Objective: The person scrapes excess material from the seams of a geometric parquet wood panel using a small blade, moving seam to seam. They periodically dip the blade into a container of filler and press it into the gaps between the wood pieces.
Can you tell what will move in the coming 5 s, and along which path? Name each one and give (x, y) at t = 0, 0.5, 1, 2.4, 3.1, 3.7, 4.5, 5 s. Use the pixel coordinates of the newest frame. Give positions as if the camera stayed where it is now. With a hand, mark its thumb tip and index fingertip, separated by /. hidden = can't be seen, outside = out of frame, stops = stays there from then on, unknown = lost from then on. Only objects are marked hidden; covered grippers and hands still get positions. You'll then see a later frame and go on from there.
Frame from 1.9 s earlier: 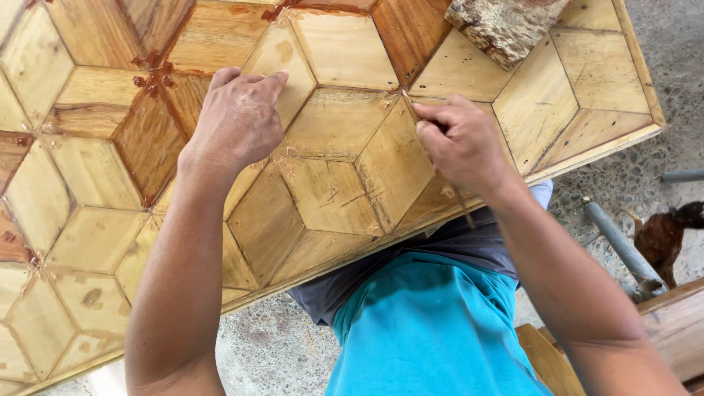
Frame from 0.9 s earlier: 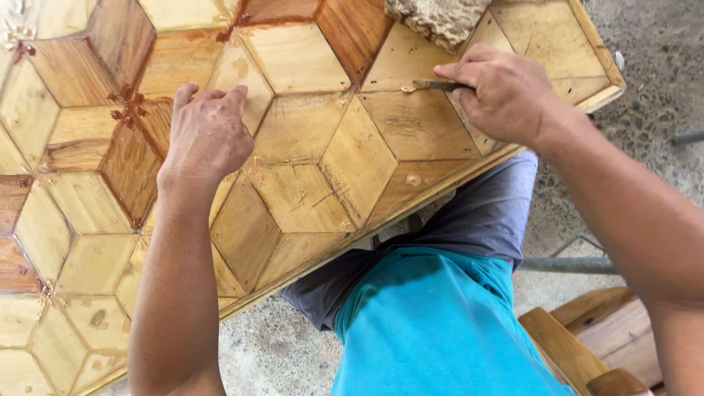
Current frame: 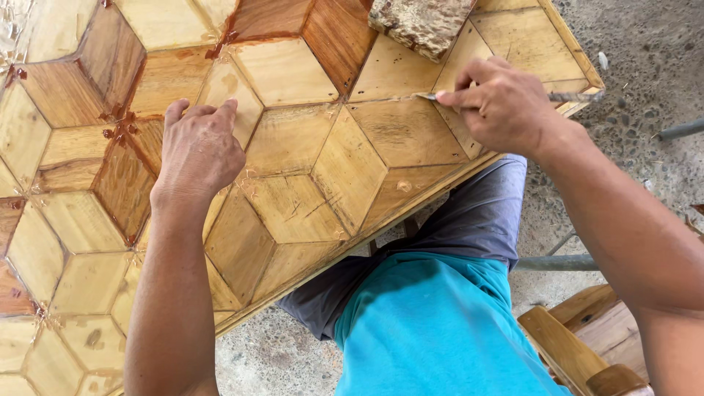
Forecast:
thin metal blade: (508, 97) (459, 166) (436, 168) (416, 165) (443, 109) (424, 115) (425, 110) (439, 120)
left hand: (224, 139)/(231, 104) (225, 137)/(232, 105) (227, 138)/(235, 105) (230, 132)/(238, 111) (228, 135)/(238, 121) (235, 133)/(240, 122) (235, 133)/(242, 121) (231, 135)/(240, 128)
right hand: (466, 99)/(445, 107) (440, 132)/(438, 116) (412, 134)/(412, 122) (401, 135)/(397, 119) (401, 111)/(383, 107) (401, 111)/(390, 111) (404, 106)/(389, 107) (398, 115)/(383, 110)

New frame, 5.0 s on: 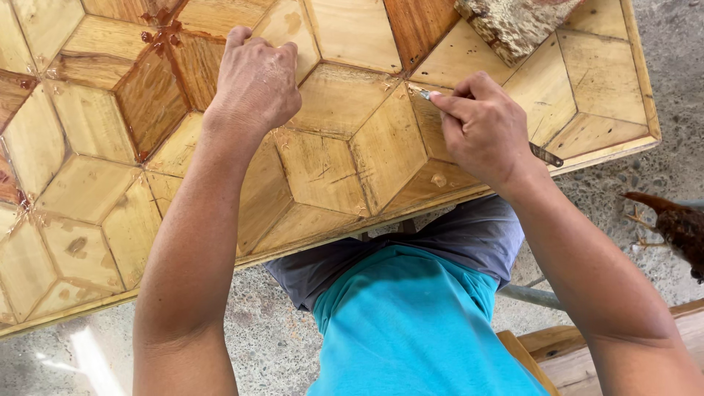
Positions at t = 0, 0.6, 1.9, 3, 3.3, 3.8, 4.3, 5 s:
thin metal blade: (486, 125) (498, 130) (566, 1) (480, 91) (479, 89) (483, 97) (489, 84) (560, 73)
left hand: (270, 80)/(281, 76) (273, 79)/(282, 72) (402, 9)/outside (264, 90)/(286, 63) (265, 87)/(287, 62) (265, 85)/(287, 62) (266, 89)/(287, 68) (263, 70)/(281, 45)
right hand: (447, 109)/(434, 99) (460, 112)/(446, 105) (551, 1)/outside (435, 81)/(417, 78) (435, 83)/(417, 81) (438, 81)/(425, 82) (436, 80)/(421, 84) (556, 69)/(546, 51)

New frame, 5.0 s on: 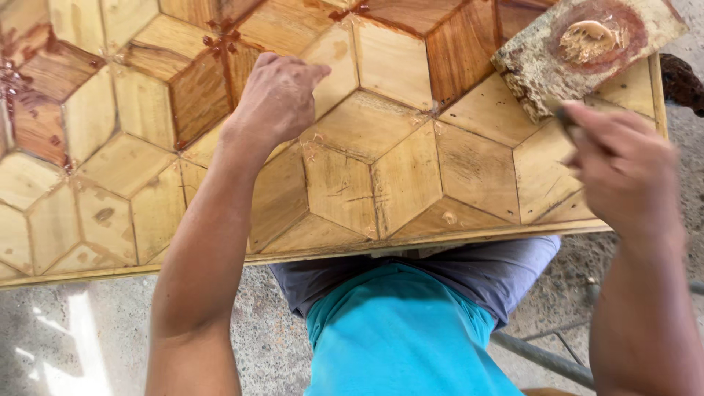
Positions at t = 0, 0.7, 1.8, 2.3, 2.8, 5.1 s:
thin metal blade: (583, 137) hidden (603, 114) (639, 80) (521, 192) (500, 176)
left hand: (304, 87)/(325, 67) (247, 199)/(246, 188) (396, 193)/(413, 175) (484, 92)/(507, 78) (340, 124)/(336, 103) (344, 106)/(345, 96)
right hand: (580, 133)/(572, 114) (646, 202)/(648, 179) (613, 134)/(609, 115) (615, 54)/(600, 51) (486, 183)/(472, 174) (460, 175)/(440, 172)

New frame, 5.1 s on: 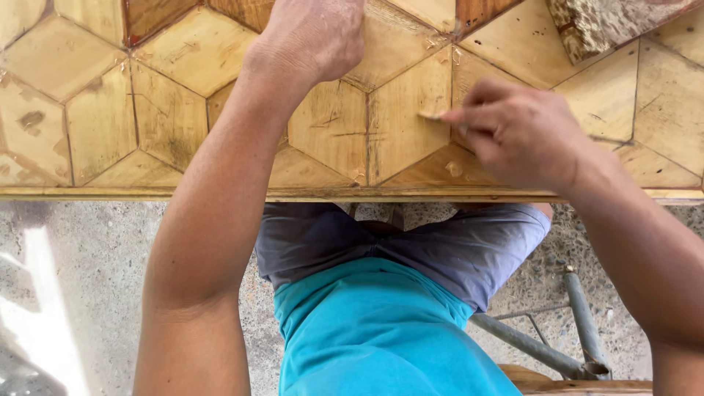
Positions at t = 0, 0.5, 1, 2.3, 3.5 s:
thin metal blade: (517, 130) (546, 143) (590, 238) (534, 198) (538, 215)
left hand: (345, 26)/(348, 15) (344, 27)/(337, 38) unknown
right hand: (471, 125)/(448, 120) (549, 153)/(533, 134) (583, 243)/(584, 214) (499, 186)/(480, 167) (493, 192)/(476, 176)

